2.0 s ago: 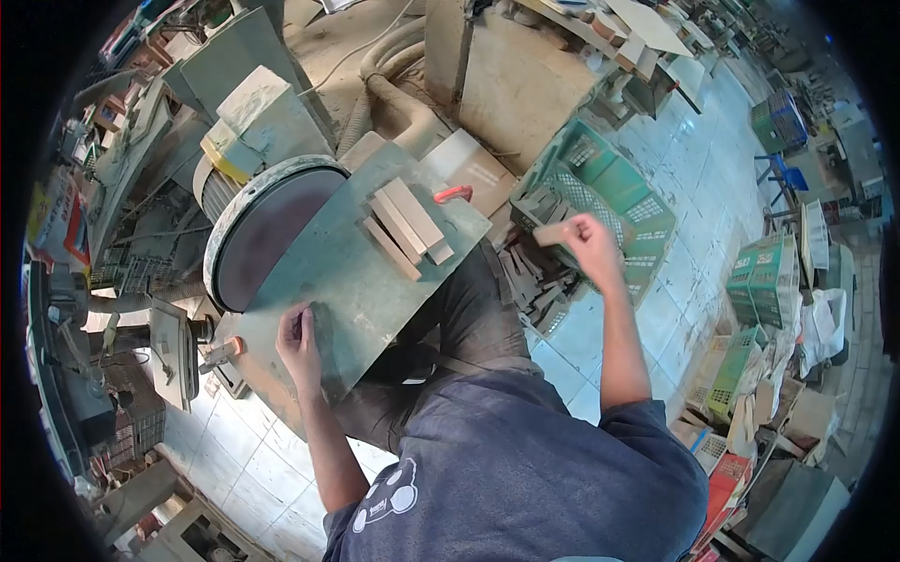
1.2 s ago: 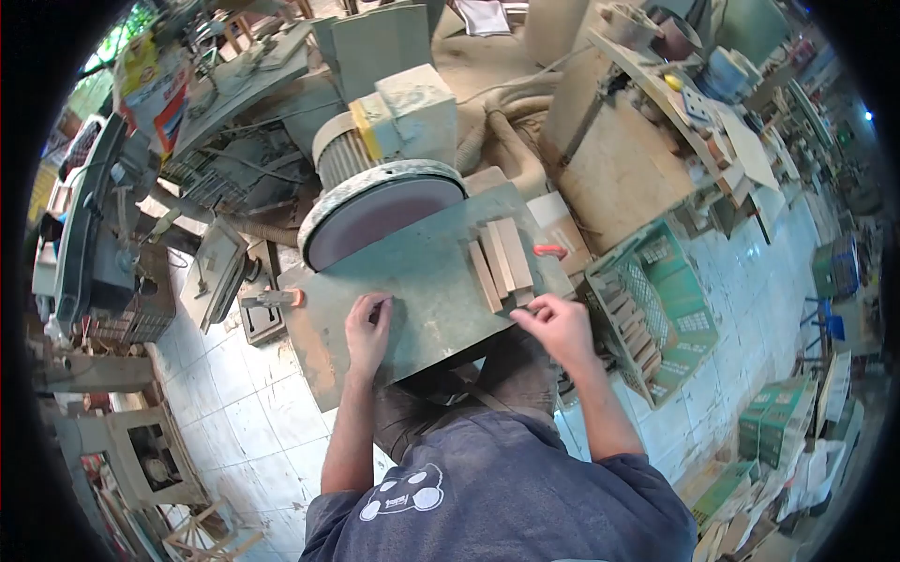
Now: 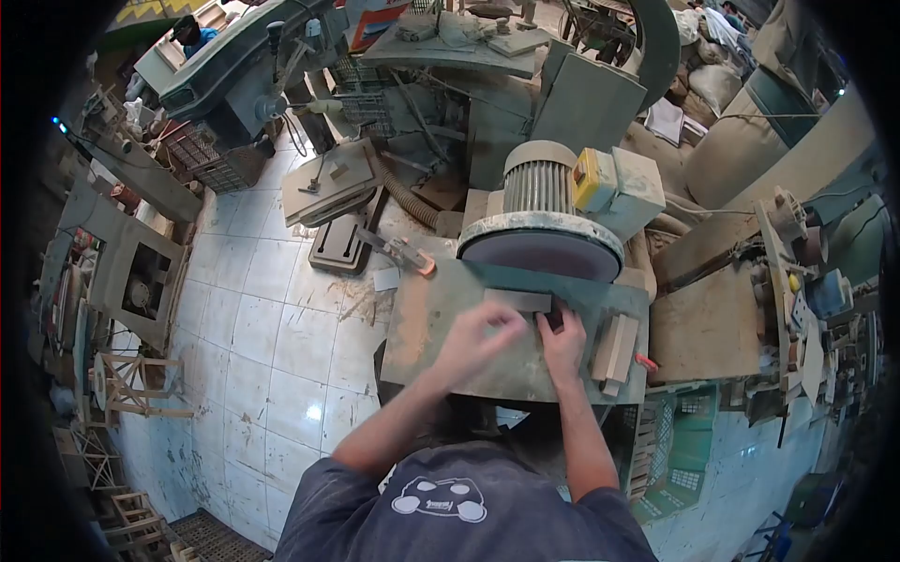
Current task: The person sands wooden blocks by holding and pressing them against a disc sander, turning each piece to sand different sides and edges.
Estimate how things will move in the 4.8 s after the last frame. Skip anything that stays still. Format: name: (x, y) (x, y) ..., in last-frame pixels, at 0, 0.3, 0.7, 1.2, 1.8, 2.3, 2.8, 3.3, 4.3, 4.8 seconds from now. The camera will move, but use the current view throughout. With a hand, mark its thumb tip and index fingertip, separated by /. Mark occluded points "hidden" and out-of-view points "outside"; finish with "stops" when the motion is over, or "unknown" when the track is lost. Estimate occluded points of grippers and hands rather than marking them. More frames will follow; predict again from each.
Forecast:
wooden block: (517, 301) (518, 301) (517, 301) (517, 300) (517, 300) (518, 303) (518, 286) (519, 275) (507, 272) (528, 275)
left hand: (517, 335)/(518, 328) (534, 540)/(563, 542) (513, 554)/(534, 553) outside/(587, 561) outside (515, 331)/(517, 307) (488, 293)/(489, 282) (486, 281)/(488, 273) (474, 278)/(474, 272) (495, 283)/(495, 275)
right hand: (540, 315)/(555, 297) (538, 316)/(553, 298) (540, 315)/(553, 299) (540, 316)/(552, 299) (542, 316)/(553, 298) (538, 320)/(548, 301) (548, 302)/(548, 290) (548, 290)/(547, 278) (534, 288)/(534, 276) (553, 292)/(555, 278)

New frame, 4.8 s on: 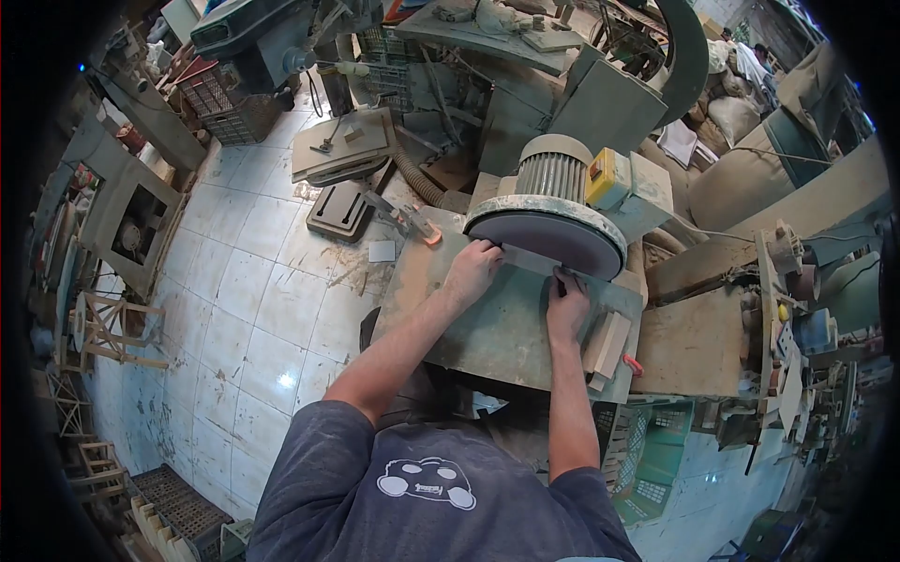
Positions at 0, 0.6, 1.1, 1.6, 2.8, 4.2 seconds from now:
wooden block: (530, 261) (514, 288) (514, 278) (513, 280) (516, 256) (512, 278)
left hand: (498, 263)/(500, 256) (499, 279)/(513, 267) (495, 278)/(510, 265) (501, 298)/(512, 276) (484, 257)/(486, 249) (494, 276)/(507, 263)
right hand: (554, 280)/(557, 267) (496, 322)/(516, 294) (497, 310)/(514, 285) (516, 307)/(523, 287) (544, 275)/(544, 265) (497, 314)/(512, 284)

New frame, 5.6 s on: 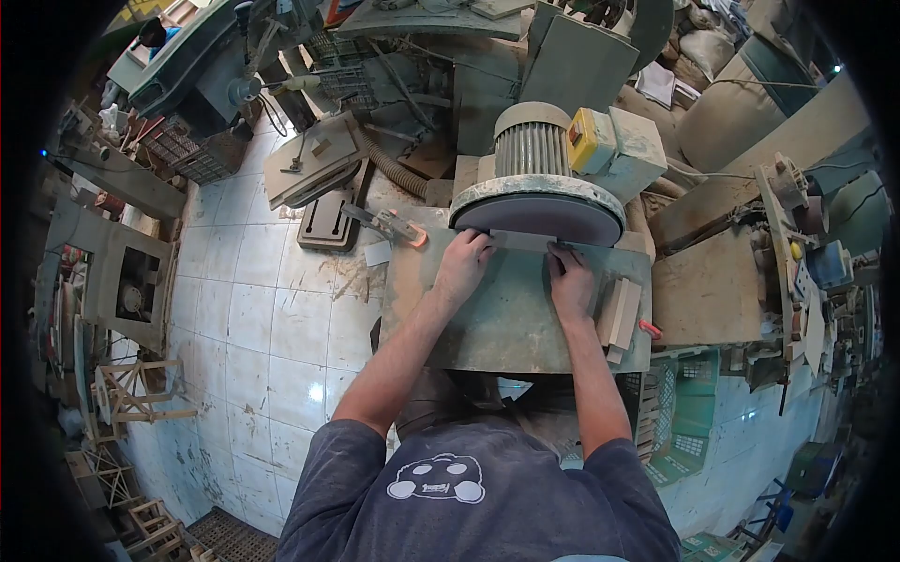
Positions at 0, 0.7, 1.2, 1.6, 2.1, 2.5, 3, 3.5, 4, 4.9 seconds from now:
wooden block: (522, 242) (523, 242) (505, 241) (501, 276) (512, 268) (511, 265) (518, 286) (521, 245) (510, 241) (510, 274)
left hand: (490, 252)/(490, 242) (490, 251)/(489, 243) (474, 248)/(473, 240) (474, 259)/(480, 249) (495, 267)/(506, 251) (491, 266)/(505, 250) (507, 308)/(516, 278) (491, 252)/(491, 242) (479, 249)/(480, 239) (494, 265)/(505, 251)
right hand: (553, 256)/(552, 244) (552, 256)/(552, 245) (537, 254)/(536, 244) (513, 311)/(522, 286) (502, 309)/(512, 275) (501, 305)/(511, 271) (534, 293)/(536, 269) (552, 259)/(551, 247) (542, 254)/(540, 244) (500, 314)/(513, 281)

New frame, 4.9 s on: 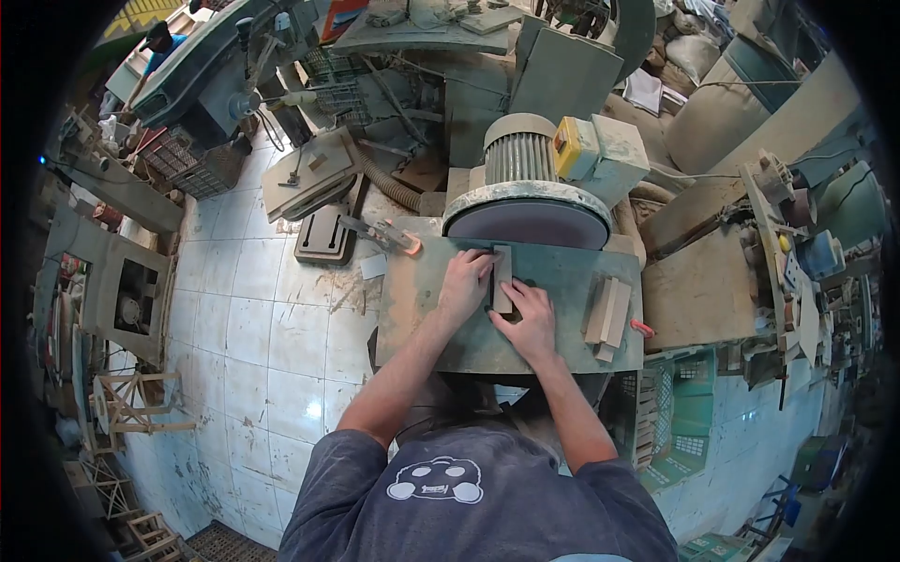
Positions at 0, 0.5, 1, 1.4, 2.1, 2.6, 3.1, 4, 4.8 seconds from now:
wooden block: (502, 278) (500, 269) (509, 287) (511, 254) (493, 246) (513, 259) (512, 247) (504, 294) (639, 394)
left hand: (486, 270)/(496, 256) (484, 268)/(495, 254) (502, 310)/(502, 277) (481, 264)/(481, 251) (461, 256)/(462, 246) (484, 260)/(479, 251) (481, 255)/(481, 246) (498, 298)/(492, 256) (516, 306)/(517, 290)
right hand: (493, 317)/(505, 284) (491, 307)/(501, 276) (519, 298)/(519, 275) (539, 270)/(540, 257) (522, 261)/(525, 252) (538, 274)/(543, 261) (541, 261)/(540, 249) (509, 327)/(510, 305) (626, 402)/(627, 406)

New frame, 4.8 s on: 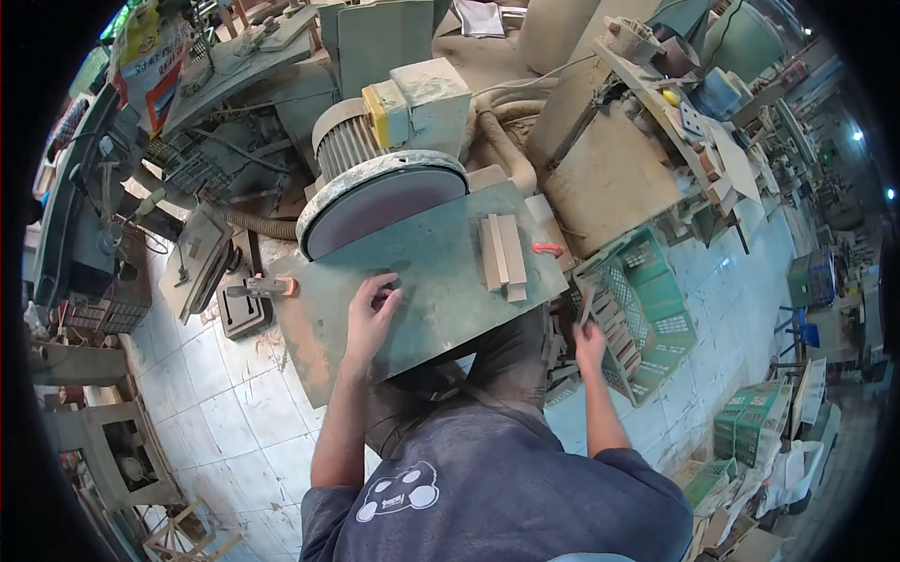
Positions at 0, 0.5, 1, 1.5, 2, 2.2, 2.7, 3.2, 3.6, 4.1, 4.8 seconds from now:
wooden block: (494, 251) (494, 251) (494, 251) (421, 289) (379, 248) (374, 244) (370, 242) (377, 239) (374, 238) (382, 276) (378, 263)
left hand: (400, 294)/(395, 277) (401, 297)/(398, 283) (402, 299)/(398, 284) (387, 300)/(377, 279) (348, 275)/(345, 265) (347, 269)/(343, 260) (337, 269)/(336, 263) (344, 270)/(340, 264) (341, 270)/(337, 264) (350, 279)/(350, 264) (358, 275)/(360, 254)
right hand: (575, 323)/(579, 326) (571, 288)/(588, 279) (483, 296)/(491, 287) (443, 291)/(447, 288) (406, 250)/(402, 238) (404, 241)/(399, 232) (398, 239)/(393, 230) (403, 240)/(396, 231) (399, 239)/(393, 230) (397, 308)/(394, 276) (382, 306)/(374, 270)

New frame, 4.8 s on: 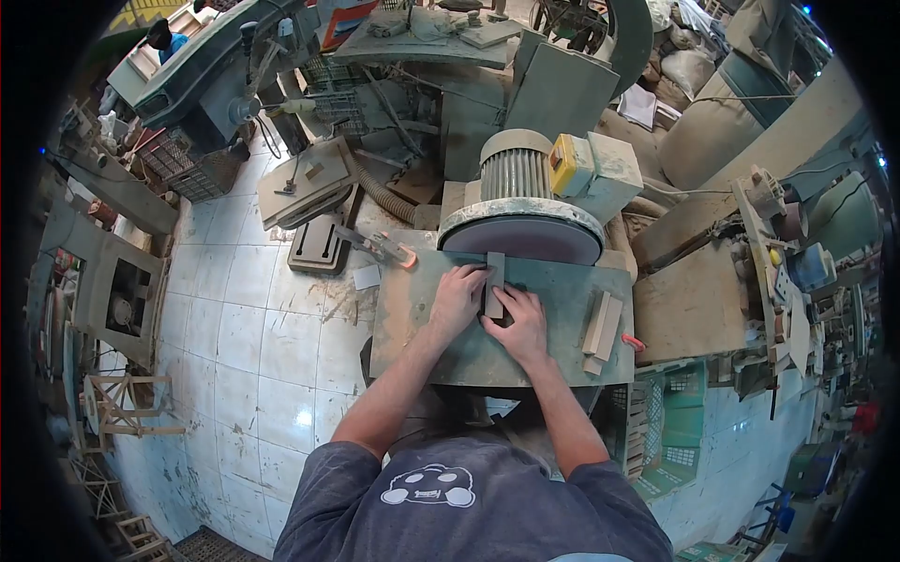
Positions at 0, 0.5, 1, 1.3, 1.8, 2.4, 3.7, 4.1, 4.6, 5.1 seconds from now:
wooden block: (495, 284) (494, 285) (503, 273) (505, 262) (491, 262) (497, 298) (511, 281) (512, 265) (498, 262) (508, 262)
left hand: (478, 285)/(490, 269) (483, 291)/(490, 273) (476, 283)/(475, 270) (475, 271)/(475, 261) (462, 269)/(462, 260) (474, 283)/(481, 272) (481, 287)/(485, 264) (481, 273)/(483, 260) (467, 269)/(469, 259) (476, 272)/(477, 261)
right hand: (486, 322)/(497, 289) (491, 322)/(499, 291) (531, 288)/(530, 275) (536, 276)/(534, 265) (522, 274)/(521, 264) (499, 333)/(511, 307) (540, 289)/(536, 285) (540, 279)/(540, 267) (528, 275)/(526, 265) (536, 276)/(534, 267)

